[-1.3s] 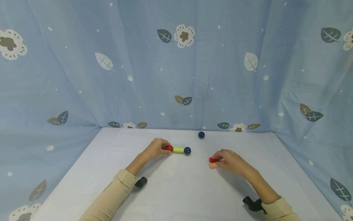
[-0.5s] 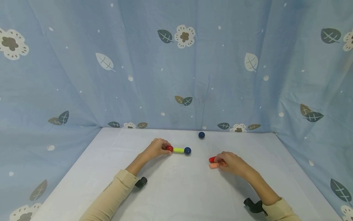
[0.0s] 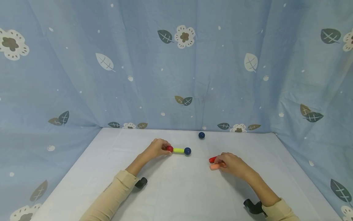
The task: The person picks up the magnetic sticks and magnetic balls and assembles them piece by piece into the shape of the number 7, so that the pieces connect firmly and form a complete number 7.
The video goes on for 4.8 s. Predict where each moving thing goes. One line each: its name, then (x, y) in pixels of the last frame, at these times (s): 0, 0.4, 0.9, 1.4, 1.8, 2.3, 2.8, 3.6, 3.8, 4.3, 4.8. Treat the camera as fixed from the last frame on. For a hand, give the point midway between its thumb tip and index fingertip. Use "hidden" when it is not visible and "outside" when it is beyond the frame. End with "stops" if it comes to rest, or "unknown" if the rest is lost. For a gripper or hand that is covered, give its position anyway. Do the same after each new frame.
salmon-orange magnetic stick: (217, 166) (217, 166) (215, 167) (213, 167) (211, 166) (208, 167) (205, 168) (200, 168) (199, 168) (197, 167) (195, 167)
right hand: (217, 169) (217, 169) (215, 169) (213, 168) (211, 168) (207, 169) (204, 170) (198, 168) (197, 168) (194, 167) (192, 167)

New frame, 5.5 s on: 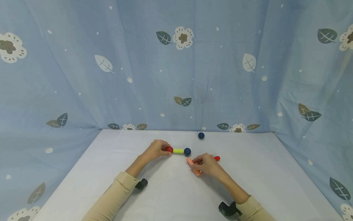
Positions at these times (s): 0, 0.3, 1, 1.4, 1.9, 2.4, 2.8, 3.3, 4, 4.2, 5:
salmon-orange magnetic stick: (193, 166) (193, 166) (191, 167) (190, 166) (190, 166) (189, 165) (189, 165) (189, 165) (187, 165) stops
right hand: (190, 167) (190, 167) (189, 167) (187, 166) (187, 165) (187, 164) (187, 164) stops

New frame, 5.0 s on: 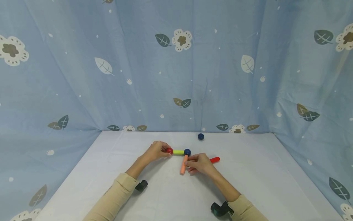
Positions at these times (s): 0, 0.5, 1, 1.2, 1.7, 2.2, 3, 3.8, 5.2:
right hand: (185, 163) (186, 164) (188, 166) (189, 167) (194, 164) (199, 162) (206, 161) (213, 160) (212, 160)

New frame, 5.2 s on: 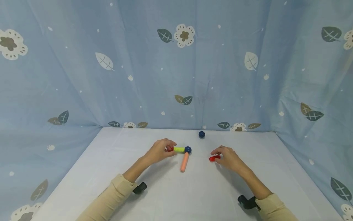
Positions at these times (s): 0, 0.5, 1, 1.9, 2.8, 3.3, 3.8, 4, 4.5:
salmon-orange magnetic stick: (185, 162) (185, 162) (185, 162) (187, 161) (192, 158) stops
red magnetic stick: (215, 158) (215, 158) (215, 158) (214, 157) (213, 158) (209, 164) (203, 167) (202, 168) (200, 169)
red magnetic ball: (170, 149) (170, 149) (170, 149) (172, 146) (176, 144) stops
yellow-green magnetic stick: (179, 149) (179, 149) (179, 149) hidden hidden (186, 146) stops
dark blue magnetic ball: (188, 150) (188, 150) (188, 150) (191, 148) (194, 146) stops
left hand: (175, 151) (181, 158) (185, 161) (189, 159) (193, 156) stops
right hand: (213, 158) (212, 159) (212, 159) (212, 160) (211, 161) (206, 164) (200, 168) stops

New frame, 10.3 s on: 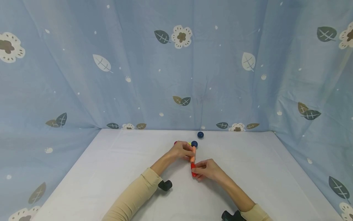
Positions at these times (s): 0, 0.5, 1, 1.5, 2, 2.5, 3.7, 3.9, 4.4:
right hand: (192, 171) (191, 170) (191, 170) (191, 170) (194, 168) (199, 164) (205, 146) (205, 144) (203, 142)

